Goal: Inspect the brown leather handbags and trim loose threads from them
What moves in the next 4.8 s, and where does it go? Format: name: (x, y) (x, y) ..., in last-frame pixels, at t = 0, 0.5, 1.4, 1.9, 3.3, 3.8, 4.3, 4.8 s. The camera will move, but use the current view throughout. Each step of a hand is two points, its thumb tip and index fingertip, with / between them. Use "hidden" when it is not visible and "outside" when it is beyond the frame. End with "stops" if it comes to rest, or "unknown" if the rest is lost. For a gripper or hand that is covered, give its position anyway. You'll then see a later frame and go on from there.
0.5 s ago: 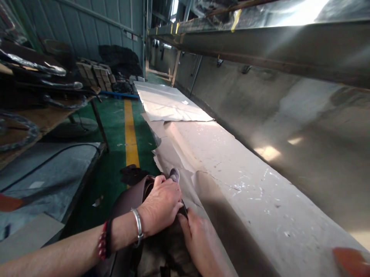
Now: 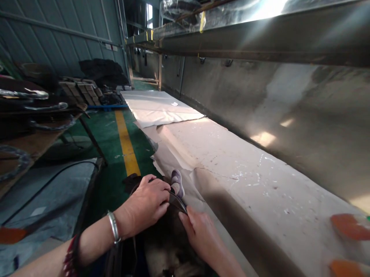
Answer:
brown leather handbag: (161, 242) (157, 243) (158, 244) (153, 243) outside outside (170, 271) (169, 270)
left hand: (169, 202)/(168, 206) (170, 197)/(171, 202) (173, 196)/(169, 199) (172, 193)/(170, 197) (152, 227)/(164, 214) (173, 215)/(170, 221) (179, 209)/(173, 215) (180, 208)/(171, 213)
right hand: (182, 212)/(184, 222) (180, 214)/(185, 227) (179, 221)/(186, 224) (174, 199)/(175, 208) (175, 229)/(185, 246) (183, 215)/(191, 235) (205, 231)/(211, 246) (211, 228)/(216, 246)

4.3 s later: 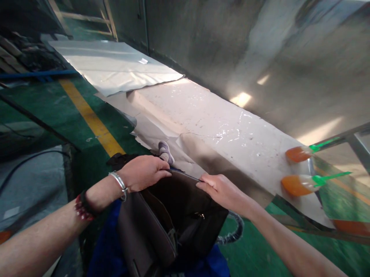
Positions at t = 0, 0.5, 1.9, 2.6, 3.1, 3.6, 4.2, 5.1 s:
brown leather handbag: (171, 219) (170, 219) (153, 196) (156, 202) (134, 196) (152, 225) (126, 223) (134, 229)
left hand: (170, 173)/(165, 179) (171, 171)/(163, 178) (107, 185)/(99, 154) (108, 229)/(104, 191) (67, 172)/(87, 167) (129, 205)/(141, 200) (120, 198)/(133, 192) (122, 199)/(135, 188)
right hand: (197, 184)/(203, 193) (202, 180)/(207, 192) (161, 138)/(164, 141) (176, 140)/(178, 145) (182, 159)/(181, 167) unknown

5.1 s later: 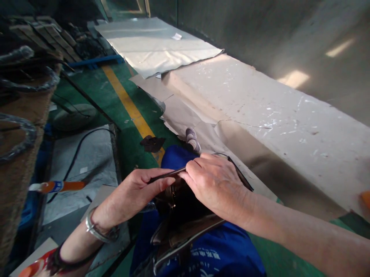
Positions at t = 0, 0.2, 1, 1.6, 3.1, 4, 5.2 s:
brown leather handbag: (188, 212) (190, 213) (188, 209) (190, 211) (213, 213) (201, 204) (200, 198)
left hand: (175, 181)/(182, 172) (178, 181)/(181, 173) (179, 181)/(181, 179) (179, 181)/(182, 179) (196, 173)/(196, 181) (195, 179)/(193, 181) (209, 174)/(207, 179)
right hand: (185, 171)/(194, 180) (185, 172)/(195, 180) (174, 171)/(183, 173) (191, 174)/(200, 179) (212, 174)/(215, 176) (209, 165)/(216, 171) (218, 165)/(222, 170)

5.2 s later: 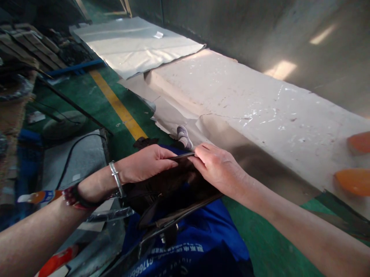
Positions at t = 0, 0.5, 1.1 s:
brown leather handbag: (173, 191) (173, 191) (177, 199)
left hand: (180, 167)/(182, 173) (180, 170)/(182, 174) (186, 177)/(186, 182)

